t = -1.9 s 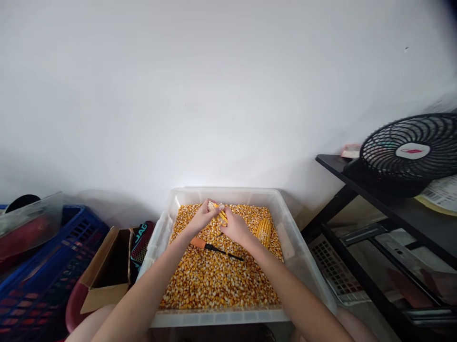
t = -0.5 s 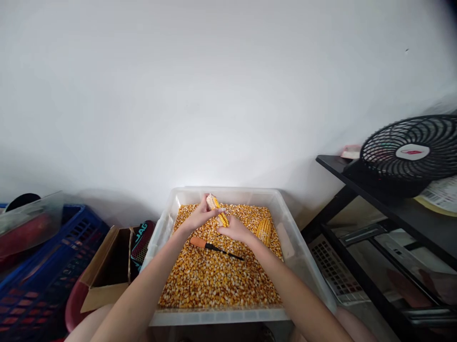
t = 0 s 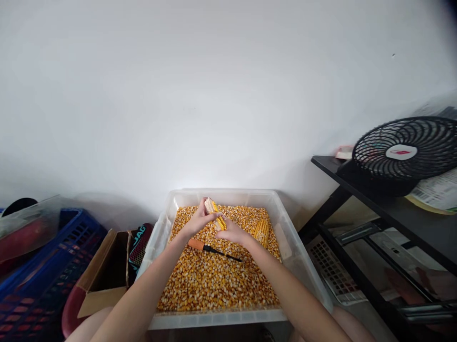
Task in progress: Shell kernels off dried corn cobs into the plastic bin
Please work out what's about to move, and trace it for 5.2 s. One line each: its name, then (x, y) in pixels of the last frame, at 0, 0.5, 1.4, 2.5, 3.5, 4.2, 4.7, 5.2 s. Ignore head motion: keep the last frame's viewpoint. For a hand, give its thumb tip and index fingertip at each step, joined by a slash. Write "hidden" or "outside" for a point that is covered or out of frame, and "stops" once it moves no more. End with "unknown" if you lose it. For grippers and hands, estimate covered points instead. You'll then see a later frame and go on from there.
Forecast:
partly shelled corn cob: (216, 214) (215, 219) (205, 222) (216, 211) stops
left hand: (219, 214)/(214, 205) (218, 216)/(216, 205) (210, 209)/(215, 202) (220, 212)/(215, 200) (223, 218)/(219, 199) (221, 206)/(213, 195) (216, 206)/(213, 193) (222, 208)/(214, 197)
right hand: (217, 235)/(214, 228) (211, 231)/(210, 229) (211, 222)/(210, 245) (215, 230)/(214, 213) (214, 231)/(211, 213) (215, 227)/(216, 213) (215, 229)/(212, 216) (219, 227)/(217, 213)

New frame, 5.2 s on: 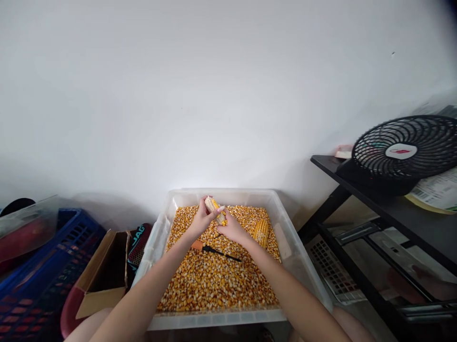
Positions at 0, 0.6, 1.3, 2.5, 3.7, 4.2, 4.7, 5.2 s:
partly shelled corn cob: (216, 210) (216, 210) (211, 211) (203, 222) (203, 224) (203, 225) stops
left hand: (221, 208)/(213, 198) (217, 204)/(214, 198) (212, 200)/(210, 202) unknown
right hand: (218, 228)/(216, 213) (217, 227)/(216, 213) (216, 227)/(218, 213) (202, 231)/(204, 232) (197, 247)/(201, 235) (198, 248)/(201, 239) (200, 249)/(200, 241) (205, 235)/(200, 238)

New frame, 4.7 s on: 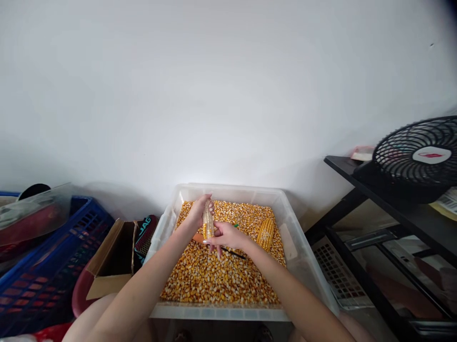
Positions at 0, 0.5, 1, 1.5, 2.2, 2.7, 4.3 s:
partly shelled corn cob: (208, 221) (210, 223) (212, 218) (209, 224) (206, 217) (203, 216) (201, 211)
right hand: (206, 243)/(206, 235) (212, 230)/(206, 232) (200, 237)/(202, 229) (205, 250)/(202, 234) (200, 237)/(205, 228) (204, 235)/(201, 232) (205, 242)/(203, 239)

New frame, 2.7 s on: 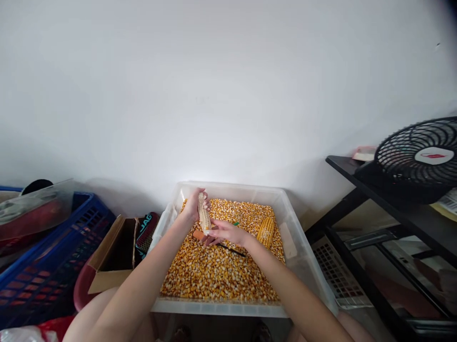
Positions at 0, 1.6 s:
left hand: (206, 190)/(205, 198) (194, 180)/(201, 189)

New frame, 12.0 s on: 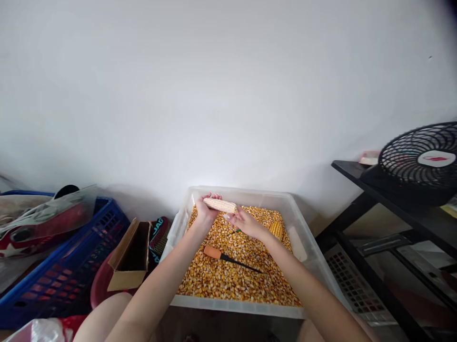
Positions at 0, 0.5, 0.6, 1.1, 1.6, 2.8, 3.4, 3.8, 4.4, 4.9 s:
partly shelled corn cob: (220, 205) (229, 212) (228, 212) (224, 200) (224, 200) (230, 220) (227, 223) (227, 222) (228, 218) (228, 216)
green-handled pick tool: hidden (240, 228) (240, 228) (240, 217) (241, 206) (254, 202) (252, 203) (252, 204) (248, 209) (252, 205)
left hand: (212, 194)/(211, 194) (237, 214)/(235, 218) (237, 213)/(235, 216) (234, 204)/(228, 202) (234, 202)/(230, 202) (232, 198)/(240, 210) (231, 198)/(237, 215) (234, 201)/(234, 218) (236, 205)/(234, 220) (233, 201)/(232, 219)
right hand: (227, 218)/(225, 213) (243, 207)/(240, 210) (241, 211)/(239, 214) (241, 230)/(241, 232) (242, 206)/(239, 206) (254, 201)/(253, 203) (252, 205)/(251, 205) (252, 203)/(251, 206) (249, 204)/(247, 209) (254, 203)/(251, 207)

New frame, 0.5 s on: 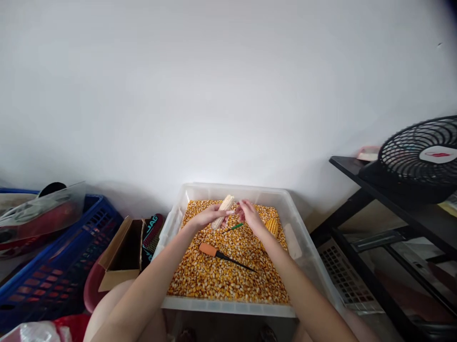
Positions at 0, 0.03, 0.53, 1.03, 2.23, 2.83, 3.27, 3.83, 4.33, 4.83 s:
partly shelled corn cob: (223, 211) (222, 210) (217, 198) (218, 198) (224, 219) (221, 222) (221, 221) (222, 217) stops
green-handled pick tool: (234, 227) (234, 227) (235, 215) (236, 204) (248, 200) (246, 202) (246, 203) (242, 208) (246, 204) (246, 204)
left hand: (231, 213)/(229, 216) (231, 212)/(229, 214) (228, 203)/(222, 200) (228, 200)/(224, 200) (226, 196)/(235, 208) (225, 197)/(231, 213) (228, 199)/(229, 217) stops
right hand: (238, 205)/(235, 208) (236, 209)/(234, 212) (236, 228)/(236, 230) (237, 205)/(233, 204) (249, 200)/(248, 201) (247, 204)/(245, 203) (247, 201)/(245, 205) (244, 203)/(241, 208) (248, 202)/(245, 205) (247, 201)/(244, 205)

